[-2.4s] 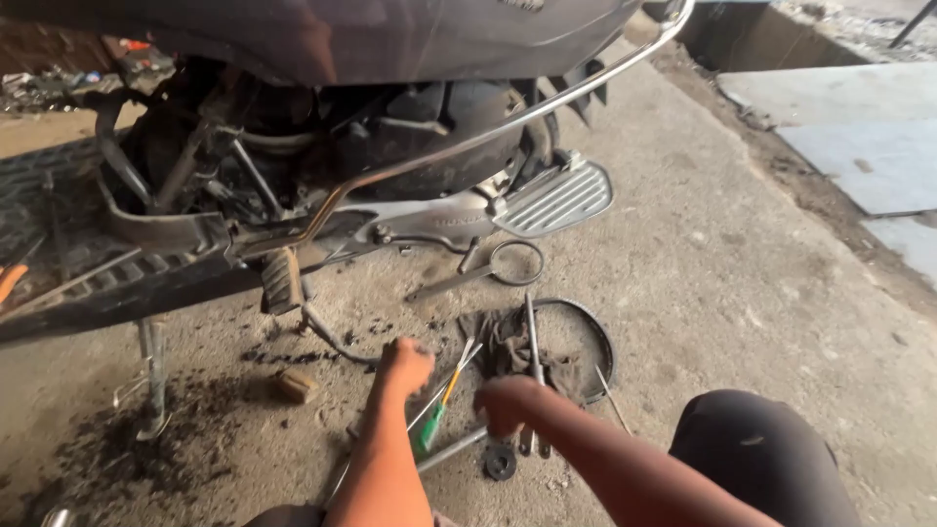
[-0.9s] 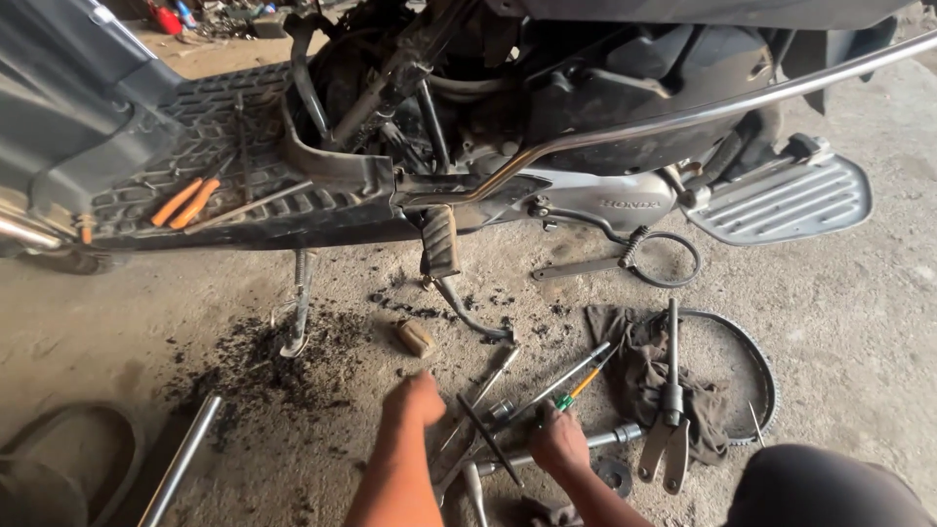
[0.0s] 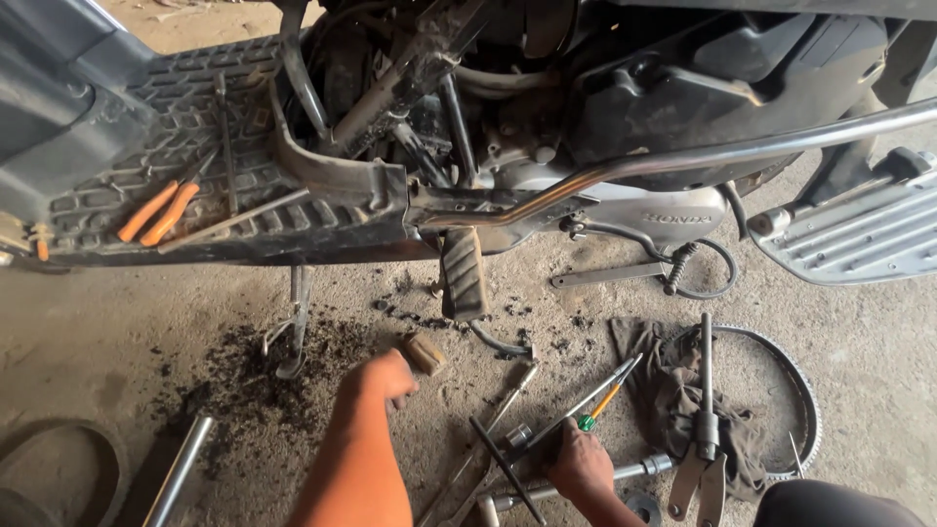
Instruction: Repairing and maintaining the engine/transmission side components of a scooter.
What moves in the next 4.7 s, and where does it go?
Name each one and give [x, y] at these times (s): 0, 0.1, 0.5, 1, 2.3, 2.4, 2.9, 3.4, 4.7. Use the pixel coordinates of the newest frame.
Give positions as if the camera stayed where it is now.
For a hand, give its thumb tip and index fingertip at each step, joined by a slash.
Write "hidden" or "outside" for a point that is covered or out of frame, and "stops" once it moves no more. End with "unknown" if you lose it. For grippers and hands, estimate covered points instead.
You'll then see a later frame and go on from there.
green-handled screwdriver with yellow shaft: [593, 414] [592, 413] [595, 413] [593, 414] [594, 414] [593, 414] [597, 408] [597, 405] [735, 428]
left hand: [412, 388]/[404, 390] [416, 390]/[410, 392] [408, 373]/[409, 375] [405, 377]/[410, 378] [412, 373]/[413, 374] [400, 363]/[405, 363] [382, 318]/[381, 291] [388, 315]/[387, 312] [631, 420]/[615, 399]
right hand: [550, 469]/[568, 438] [551, 467]/[567, 436] [551, 464]/[569, 433] [552, 464]/[568, 437] [550, 459]/[567, 440] [551, 458]/[568, 438] [556, 461]/[573, 431] [555, 455]/[572, 428] [693, 460]/[700, 429]

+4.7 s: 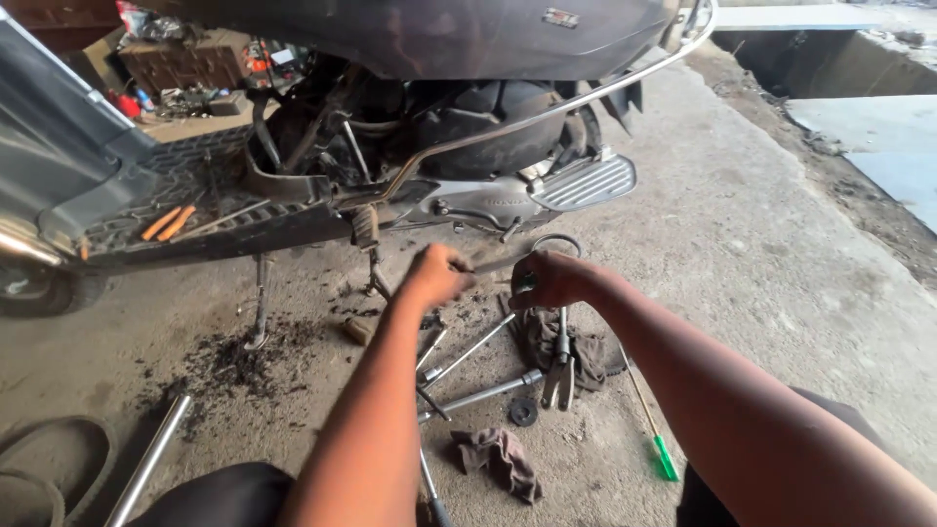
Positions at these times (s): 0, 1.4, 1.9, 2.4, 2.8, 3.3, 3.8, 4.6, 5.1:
green-handled screwdriver with yellow shaft: [527, 281] hidden hidden [555, 359] [559, 358] [559, 360] [542, 328] [539, 400] [542, 383]
T-handle socket wrench with dark crossbar: [460, 359] [460, 359] [460, 359] [460, 359] [460, 359] [460, 359] [460, 359] [460, 359] [484, 348]
left hand: [471, 285]/[465, 281] [517, 284]/[512, 265] [520, 289]/[512, 264] [497, 270]/[516, 271] [517, 281]/[515, 262] [511, 281]/[516, 269] [502, 318]/[503, 308] [447, 356]/[439, 345] [472, 363]/[464, 357]
right hand: [510, 305]/[518, 294] [552, 384]/[557, 379] [558, 386]/[559, 380] [557, 388]/[561, 381] [557, 388]/[559, 381] [558, 386]/[559, 378] [526, 367]/[529, 355] [543, 446]/[542, 452] [524, 418]/[524, 419]

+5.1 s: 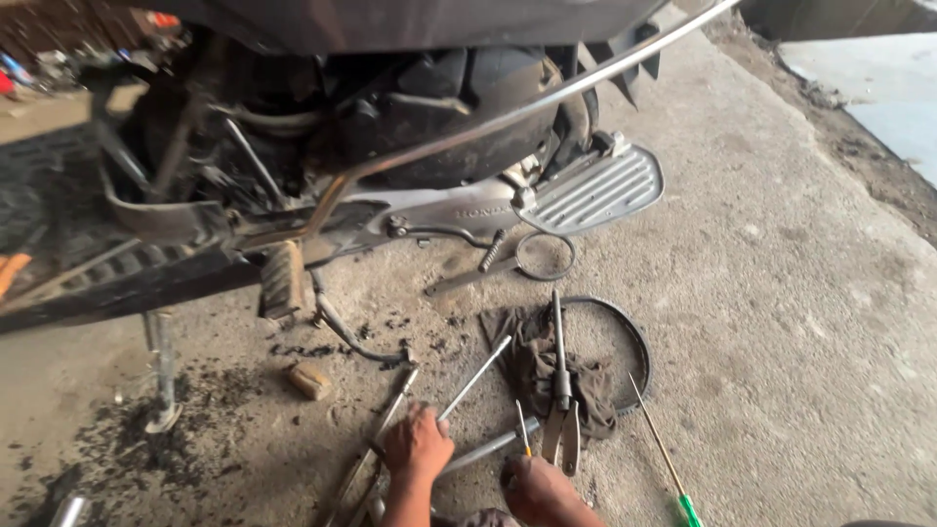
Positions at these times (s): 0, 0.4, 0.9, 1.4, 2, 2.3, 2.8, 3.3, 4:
green-handled screwdriver with yellow shaft: [529, 454] [517, 435] stops
T-handle socket wrench with dark crossbar: [455, 401] [442, 454] hidden hidden hidden hidden hidden hidden hidden
left hand: [441, 422]/[431, 413] [466, 377]/[445, 367] [448, 328]/[435, 340] [432, 267]/[428, 275] [409, 255]/[403, 262] [399, 243]/[393, 264] [444, 277]/[444, 298] [348, 286]/[389, 294] [388, 270]/[412, 276]
right hand: [509, 491]/[508, 491] [488, 455]/[480, 414] [447, 369]/[448, 373] [422, 322]/[417, 332] [403, 299]/[405, 309] [405, 294]/[409, 302] [388, 310]/[374, 299] [430, 334]/[429, 314] [451, 280]/[442, 277]

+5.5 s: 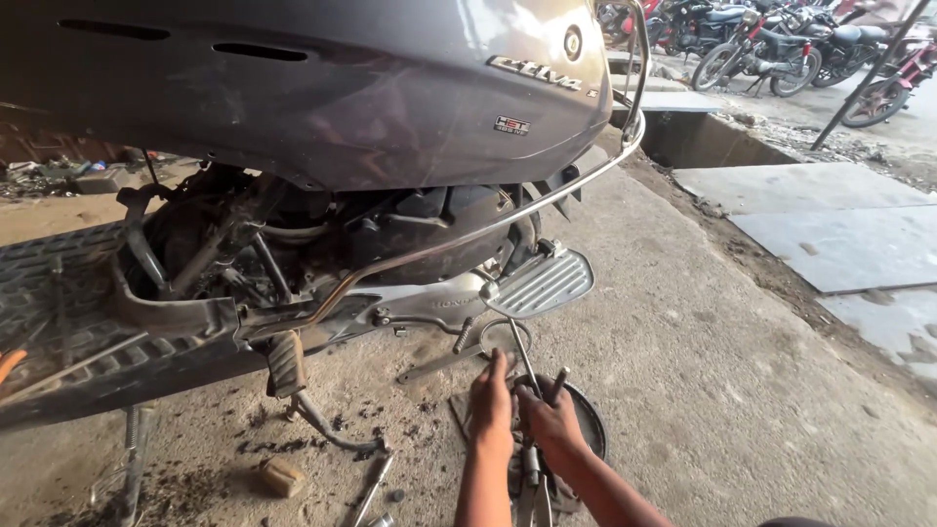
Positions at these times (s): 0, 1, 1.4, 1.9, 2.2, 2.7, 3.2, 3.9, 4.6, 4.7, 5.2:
T-handle socket wrench with dark crossbar: [531, 376] [541, 360] [542, 360] [540, 340] [552, 354] [510, 397] [509, 402] [530, 395] [512, 395] [509, 400] [502, 399]
left hand: [490, 355]/[511, 360] [529, 351]/[530, 342] [528, 349]/[528, 340] [625, 327]/[598, 343] [543, 379]/[550, 407] [507, 403]/[511, 394] [508, 399]/[497, 379] [499, 402]/[501, 394] [498, 403]/[499, 386] [498, 401]/[498, 386] [556, 440]/[527, 403]
right hand: [518, 389]/[513, 391] [541, 377]/[534, 370] [538, 376]/[532, 371] [543, 379]/[539, 367] [549, 389]/[554, 373] [516, 430]/[510, 431] [506, 424]/[499, 413] [536, 409]/[524, 402] [513, 421]/[511, 410] [514, 424]/[508, 416] [503, 447]/[506, 431]

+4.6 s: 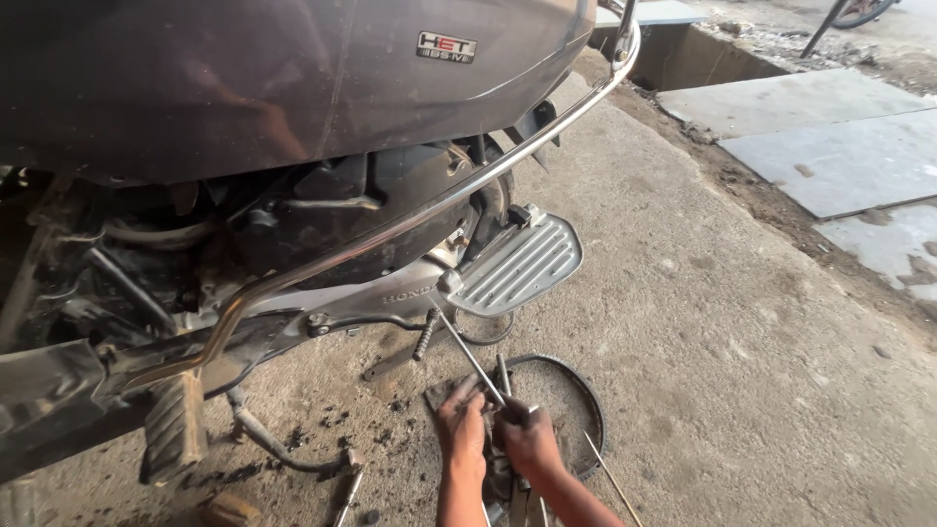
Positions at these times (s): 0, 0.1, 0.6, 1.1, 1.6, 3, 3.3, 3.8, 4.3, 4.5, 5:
T-handle socket wrench with dark crossbar: [490, 386] [488, 392] [479, 391] [476, 384] [465, 401] [376, 434] [375, 427] [394, 406] [378, 413] [378, 412] [387, 413]
left hand: [474, 399]/[474, 378] [474, 397]/[474, 377] [545, 452]/[508, 400] [489, 407]/[508, 432] [433, 464]/[464, 445] [379, 489]/[402, 513] unknown
right hand: [494, 417]/[490, 404] [495, 420]/[488, 410] [487, 437]/[489, 417] [489, 406]/[485, 397] [485, 454]/[487, 420] [368, 466]/[369, 477] [382, 470]/[392, 447] [397, 450]/[412, 452] [380, 458]/[381, 461] [386, 458]/[382, 461] [392, 451]/[382, 456]

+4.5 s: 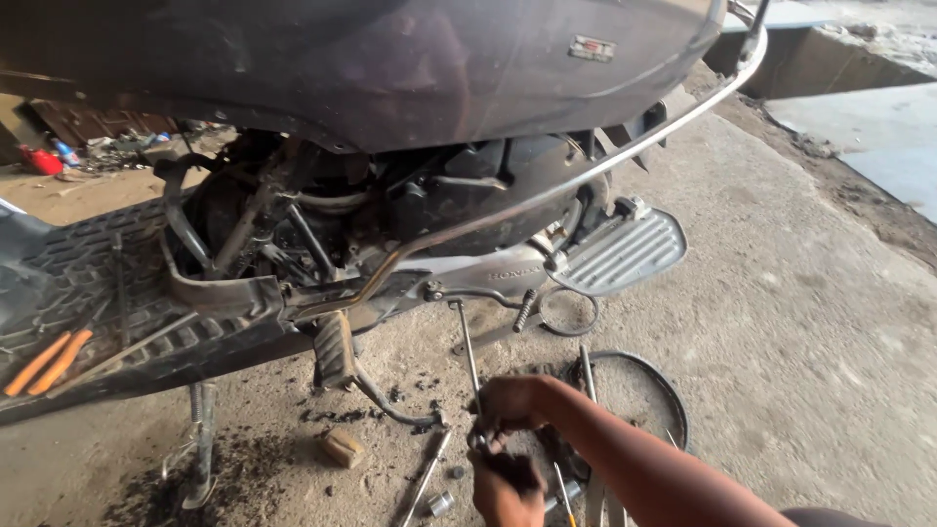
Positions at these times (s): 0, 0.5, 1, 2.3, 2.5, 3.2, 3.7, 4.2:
T-handle socket wrench with dark crossbar: [476, 384] [483, 385] [476, 381] [487, 400] [490, 406] [475, 400] stops
left hand: [522, 453]/[494, 440] [503, 454]/[507, 466] unknown
right hand: [478, 425]/[474, 428] [488, 417]/[479, 420] [474, 422]/[473, 426] [492, 431]/[491, 430] [499, 431]/[497, 433] [476, 423]/[471, 430] [477, 432]/[474, 435] [479, 436]/[475, 437]

